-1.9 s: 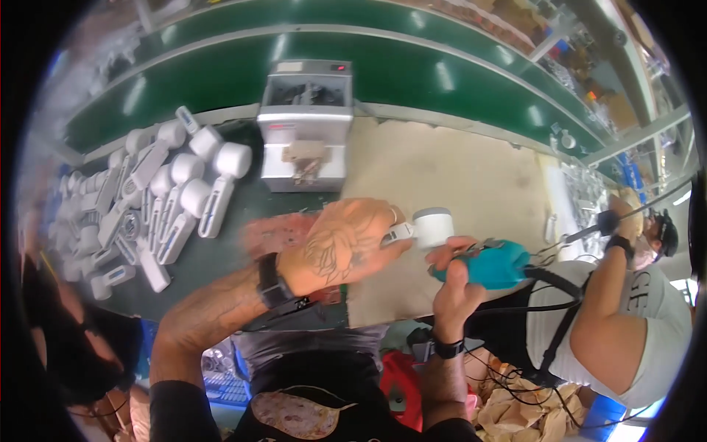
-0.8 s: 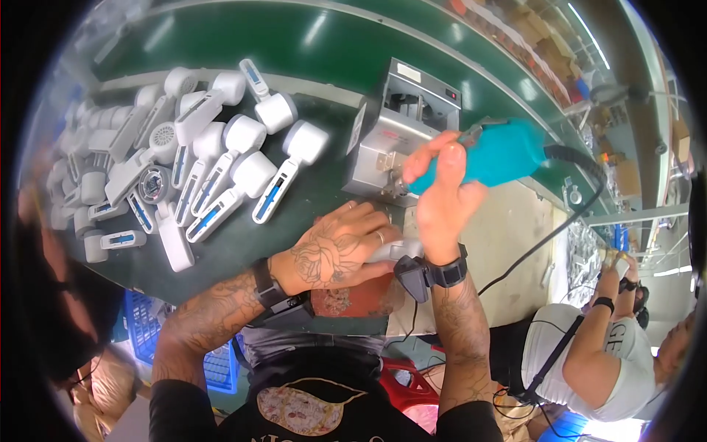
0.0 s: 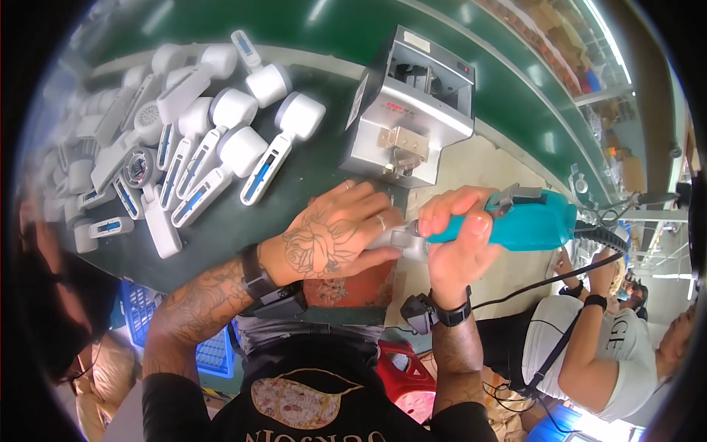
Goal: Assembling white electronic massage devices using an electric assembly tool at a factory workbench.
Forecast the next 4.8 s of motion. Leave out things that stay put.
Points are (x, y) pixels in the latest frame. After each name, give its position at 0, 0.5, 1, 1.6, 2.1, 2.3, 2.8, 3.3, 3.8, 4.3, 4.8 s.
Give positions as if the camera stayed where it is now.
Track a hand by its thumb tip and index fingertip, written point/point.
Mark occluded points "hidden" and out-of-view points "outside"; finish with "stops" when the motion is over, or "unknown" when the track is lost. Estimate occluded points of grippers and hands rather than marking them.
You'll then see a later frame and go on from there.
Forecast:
teal electric screwdriver: (508, 224) (524, 195) (500, 149) (511, 257) (502, 244) (545, 263) (535, 233) (518, 202) (504, 219) (495, 221) (492, 216)
white handheld massage device: (394, 240) (399, 238) (391, 238) (396, 237) (387, 236) (402, 271) hidden hidden hidden hidden hidden
left hand: (391, 253)/(394, 225) (384, 251)/(394, 222) (375, 246)/(396, 220) (381, 246)/(391, 222) (378, 246)/(393, 222) (381, 276)/(402, 262) (45, 139)/(38, 144) (98, 255)/(70, 238) (307, 299)/(309, 290) (298, 300)/(303, 289) (298, 296)/(307, 285)
right hand: (481, 216)/(457, 200) (496, 174)/(463, 160) (469, 131)/(445, 131) (492, 259)/(462, 220) (471, 239)/(448, 224) (566, 259)/(543, 241) (533, 215)/(517, 203) (508, 185)/(502, 177) (486, 208)/(483, 190) (475, 212)/(477, 192) (465, 205)/(471, 185)

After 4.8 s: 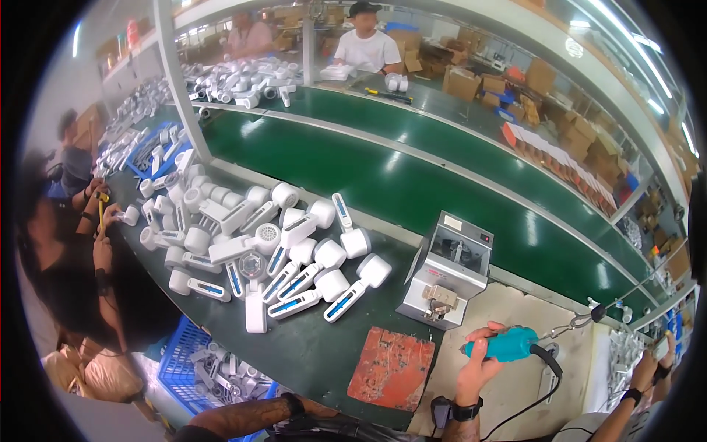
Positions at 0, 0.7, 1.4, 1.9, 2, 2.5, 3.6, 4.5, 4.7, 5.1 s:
teal electric screwdriver: (504, 345) (498, 354) (509, 331) (506, 331) (504, 329) (504, 327) (506, 335) stops
left hand: (337, 408)/(348, 402) (432, 415)/(440, 410) (413, 312)/(407, 274) (415, 316)/(407, 275) stops
right hand: (480, 337)/(491, 324) (477, 349)/(503, 323) (489, 320)/(511, 300) (483, 321)/(501, 300) (483, 320)/(500, 300) (481, 319)/(498, 300) (481, 324)/(497, 305) stops

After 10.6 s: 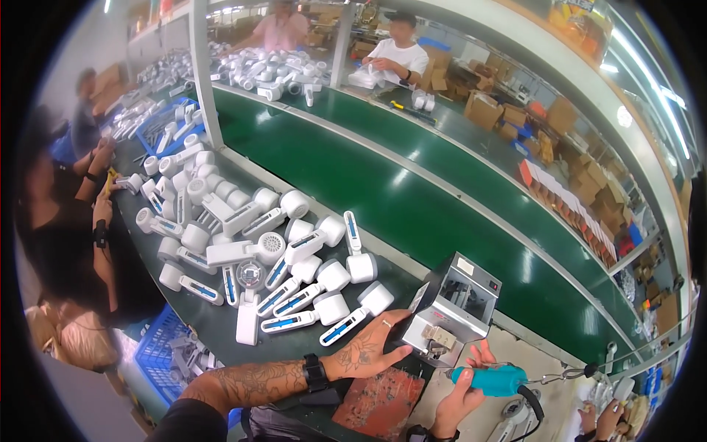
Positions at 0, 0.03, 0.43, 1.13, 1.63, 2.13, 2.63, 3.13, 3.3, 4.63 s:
teal electric screwdriver: (490, 380) (490, 381) (490, 378) (489, 385) (491, 385) (487, 386) (480, 389) stops
right hand: (469, 368)/(489, 351) (469, 368)/(488, 350) (467, 367)/(485, 349) (467, 372)/(482, 354) (470, 372)/(485, 353) (470, 387)/(493, 359) (467, 391)/(486, 361) (460, 388)/(478, 362) stops

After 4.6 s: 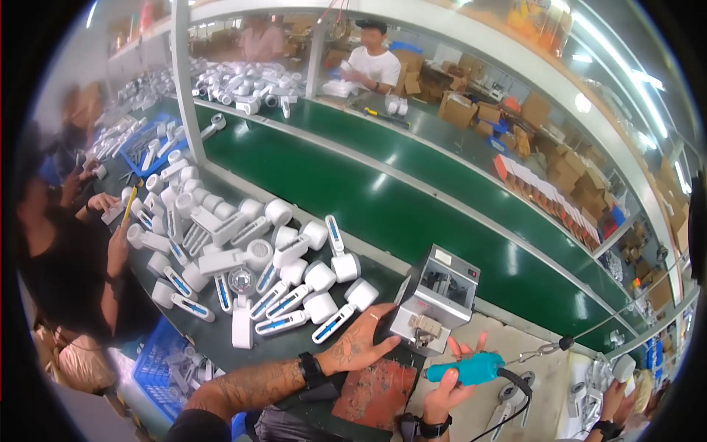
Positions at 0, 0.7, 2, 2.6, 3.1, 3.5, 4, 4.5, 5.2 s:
teal electric screwdriver: (467, 370) (490, 391) (493, 438) (501, 410) (483, 318) (491, 358) (482, 368) (478, 359) (489, 358)
white handheld massage device: (502, 409) (502, 409) (464, 403) (410, 391) (409, 379) stops
left hand: (397, 342)/(392, 308) (390, 342)/(396, 313) (459, 410)/(463, 396) (398, 394)/(406, 380) (402, 391)/(414, 371) (403, 391)/(414, 370) (401, 393)/(413, 372) (401, 390)/(409, 371) (400, 386)/(408, 370)
right hand: (453, 372)/(469, 346) (477, 392)/(479, 366) (481, 438)/(484, 419) (526, 419)/(492, 380) (477, 309)/(458, 304) (494, 350)/(465, 334) (480, 369)/(458, 349) (464, 356)/(451, 351) (480, 348)/(458, 334)

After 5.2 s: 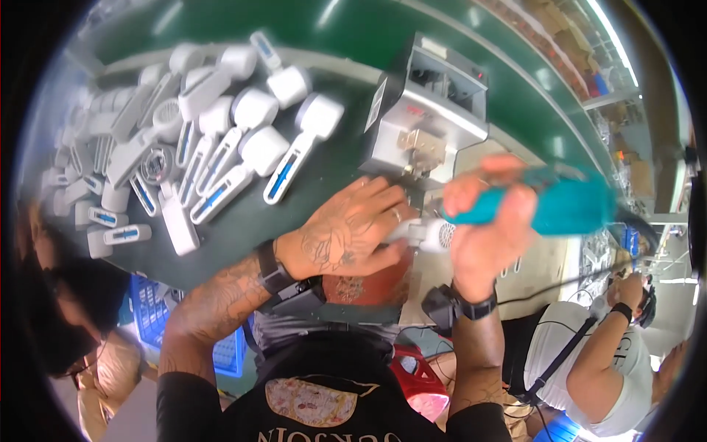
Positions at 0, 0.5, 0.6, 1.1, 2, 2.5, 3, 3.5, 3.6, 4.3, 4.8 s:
teal electric screwdriver: (536, 203) (521, 254) (512, 253) (515, 249) (518, 319) (533, 343) (527, 343) (524, 272) (535, 270) (532, 240) (510, 254)
white handheld massage device: (414, 232) (410, 233) (407, 233) (413, 252) (109, 83) hidden hidden hidden hidden hidden hidden
white handheld massage device: (489, 209) (489, 209) (489, 209) (489, 209) (489, 209) (489, 209) (471, 205) (417, 226) (410, 228) (417, 241) (428, 243)
left hand: (398, 242)/(404, 216) (396, 243)/(411, 217) (395, 243)/(411, 216) (392, 256)/(406, 238) (105, 84)/(103, 79) (172, 21)/(167, 2) (491, 231)/(468, 209) (418, 246)/(430, 229) (408, 244)/(417, 227) (405, 251)/(410, 228) (405, 256)/(411, 230)
right hand: (526, 187)/(478, 160) (518, 253)/(476, 213) (500, 250)/(471, 218) (522, 252)/(487, 238) (523, 339)/(484, 291) (516, 360)/(498, 309) (512, 359)/(492, 309) (517, 274)/(499, 245) (538, 279)/(508, 240) (558, 257)/(487, 191) (517, 288)/(468, 204)

